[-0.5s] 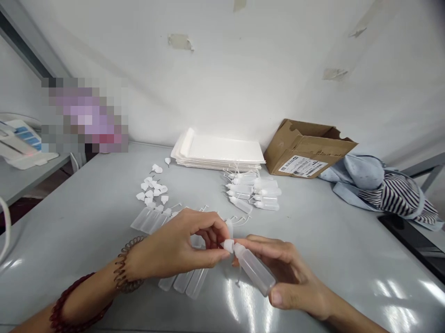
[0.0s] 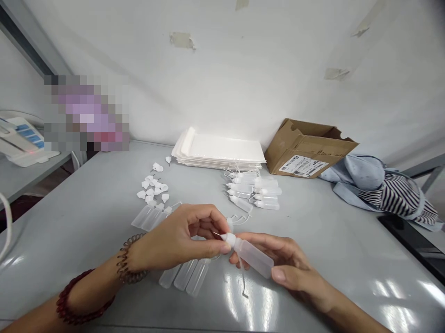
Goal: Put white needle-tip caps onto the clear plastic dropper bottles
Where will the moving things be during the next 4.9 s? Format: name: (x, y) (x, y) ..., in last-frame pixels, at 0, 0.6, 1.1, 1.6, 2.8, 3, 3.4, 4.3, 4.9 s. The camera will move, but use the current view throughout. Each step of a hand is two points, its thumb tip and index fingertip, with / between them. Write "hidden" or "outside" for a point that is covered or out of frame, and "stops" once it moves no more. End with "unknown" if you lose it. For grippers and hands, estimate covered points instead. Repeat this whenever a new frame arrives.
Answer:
clear plastic dropper bottle: (254, 258) (250, 257) (266, 232) (279, 216) (273, 220) (266, 227) (262, 240) stops
white needle-tip cap: (229, 240) (227, 219) (225, 207) hidden (235, 194) (241, 197) (247, 230) (247, 237) (247, 237)
left hand: (230, 250)/(229, 240) (232, 241)/(231, 245) (216, 208)/(218, 205) (236, 211)/(243, 212) (235, 196)/(232, 200) (242, 198)/(238, 201) (238, 234)/(250, 230) (239, 239)/(254, 234) (247, 241)/(251, 239)
right hand: (273, 274)/(237, 238) (255, 257)/(240, 237) (269, 234)/(260, 216) (282, 218)/(276, 203) (274, 227)/(266, 210) (267, 234)/(257, 219) (267, 252)/(254, 231) (274, 253)/(257, 232) (265, 250)/(251, 234)

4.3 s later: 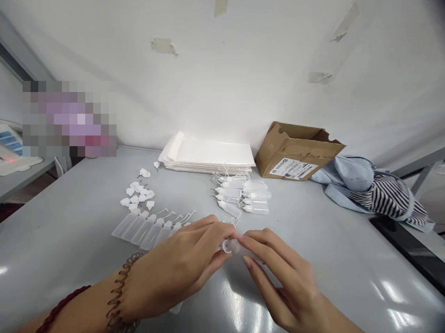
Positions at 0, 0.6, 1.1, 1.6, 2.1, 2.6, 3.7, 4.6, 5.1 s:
clear plastic dropper bottle: (240, 248) (243, 250) (242, 261) (237, 252) (237, 252) (237, 250) (246, 258) (236, 191) (266, 166)
white needle-tip cap: (227, 246) (227, 246) (233, 252) (226, 246) (226, 245) (228, 244) (232, 253) (222, 185) (255, 165)
left hand: (220, 248)/(234, 243) (228, 251)/(231, 248) (228, 253)/(239, 257) (229, 257)/(240, 246) (234, 256)/(240, 240) (229, 254)/(232, 232) (227, 255)/(234, 256) (198, 196)/(197, 202) (155, 199)/(135, 209)
right hand: (255, 263)/(235, 241) (246, 260)/(230, 243) (240, 240)/(242, 252) (242, 249)/(242, 255) (241, 243)/(242, 248) (242, 241)/(242, 248) (236, 234)/(244, 247) (234, 186)/(232, 187) (259, 170)/(258, 165)

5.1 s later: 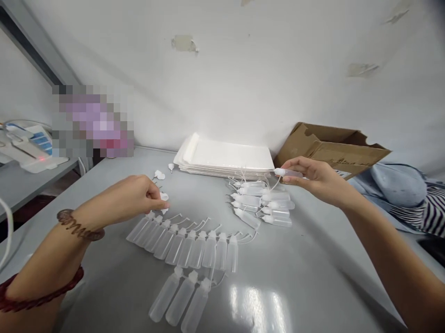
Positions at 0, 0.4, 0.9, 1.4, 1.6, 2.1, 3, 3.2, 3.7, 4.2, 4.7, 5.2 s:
clear plastic dropper bottle: (292, 174) (282, 182) (280, 190) stops
white needle-tip cap: (280, 172) (269, 180) (269, 187) stops
clear plastic dropper bottle: (196, 307) (196, 307) (196, 307) (196, 307) (196, 307) (198, 310) (204, 321) (225, 298) (236, 287) (256, 279) (251, 242) (248, 247)
white needle-tip cap: (164, 196) (175, 195) (179, 192) (191, 187) (190, 188) (191, 191) (202, 201) (210, 231) (222, 246) (223, 256) (228, 244) (230, 250)
left hand: (170, 205)/(149, 214) (173, 203)/(152, 208) (182, 200)/(168, 204) (187, 191)/(184, 192) (190, 193)/(184, 191) (192, 193)/(189, 193) (205, 205)/(201, 207) (216, 241)/(214, 237) (228, 255)/(234, 254) (231, 272)/(237, 266) (234, 256)/(239, 245) (232, 255)/(240, 247)
right hand: (283, 178)/(281, 171) (274, 183)/(270, 180) (279, 176)/(275, 179) (207, 320)/(192, 329) outside/(194, 305) outside/(190, 321) outside/(201, 295) (216, 329)/(227, 285) outside/(237, 258) (290, 318)/(242, 260) (266, 254)/(247, 232) (257, 240)/(261, 274)

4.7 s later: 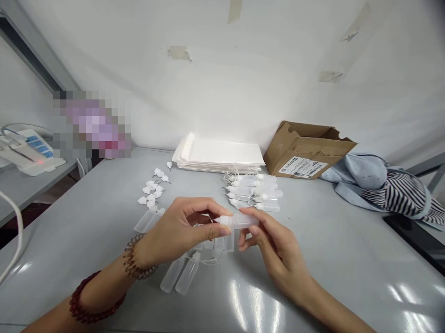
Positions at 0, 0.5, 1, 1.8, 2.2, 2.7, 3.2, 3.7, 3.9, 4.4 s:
clear plastic dropper bottle: (244, 221) (243, 227) (243, 227) (247, 234) (249, 234) (249, 233) (245, 236) (250, 233) (251, 231) (287, 190)
white needle-tip cap: (225, 220) (227, 226) (223, 218) (227, 224) (229, 225) (230, 225) (225, 231) (232, 226) (233, 225) (273, 183)
left hand: (231, 228)/(234, 221) (229, 229)/(235, 223) (232, 228)/(233, 224) (236, 232)/(240, 228) (236, 238)/(241, 222) (234, 230)/(238, 228) (230, 213)/(228, 230) (235, 226)/(232, 240) (232, 228)/(234, 231) (221, 208)/(224, 200)
right hand: (256, 226)/(240, 210) (249, 217)/(253, 244) (240, 241)/(237, 218) (240, 238)/(238, 226) (245, 242)/(240, 227) (245, 237)/(238, 230) (244, 239)/(238, 229) (249, 238)/(242, 225) (246, 233)/(236, 232) (284, 195)/(281, 185)

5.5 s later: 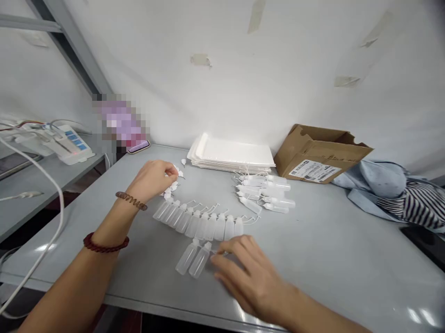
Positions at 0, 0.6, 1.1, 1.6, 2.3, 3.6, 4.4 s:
clear plastic dropper bottle: (200, 261) (200, 261) (200, 261) (200, 261) (225, 259) (237, 232) (237, 221)
white needle-tip cap: hidden (175, 182) (176, 182) (176, 182) (206, 183) (235, 206) (232, 200)
left hand: (175, 177)/(177, 180) (176, 188)/(170, 191) (178, 191)/(171, 195) (178, 191)/(169, 195) (207, 187)/(204, 189) (237, 200)/(236, 216) (235, 196)/(232, 211)
right hand: (222, 270)/(212, 262) (207, 268)/(215, 242) (182, 298)/(210, 247) (180, 288)/(211, 250) (217, 276)/(229, 241) (231, 254)/(236, 216) (242, 240)/(240, 216)

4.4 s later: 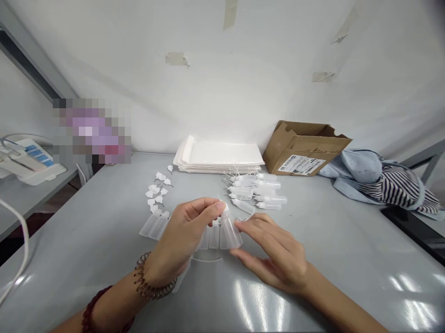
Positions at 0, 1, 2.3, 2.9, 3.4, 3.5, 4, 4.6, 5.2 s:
clear plastic dropper bottle: (231, 230) (235, 234) (244, 224) (247, 222) (272, 169) (263, 168) (264, 173) (264, 182) (264, 182)
white needle-tip cap: (224, 207) (224, 215) (231, 220) (234, 219) (259, 168) (254, 167) (254, 171) (255, 179) (255, 179)
left hand: (226, 202)/(224, 218) (230, 210)/(231, 214) (236, 219)/(228, 240) (232, 223)/(235, 220) (194, 184)/(195, 181) (178, 179)/(181, 178) (162, 190)/(157, 196) (160, 203)/(139, 216) (163, 204)/(143, 217)
right hand: (237, 249)/(233, 225) (242, 235)/(229, 244) (254, 227)/(240, 219) (249, 210)/(253, 231) (265, 168)/(263, 165) (261, 167)/(259, 165) (249, 191)/(243, 190) (198, 257)/(187, 260) (176, 288)/(184, 276)

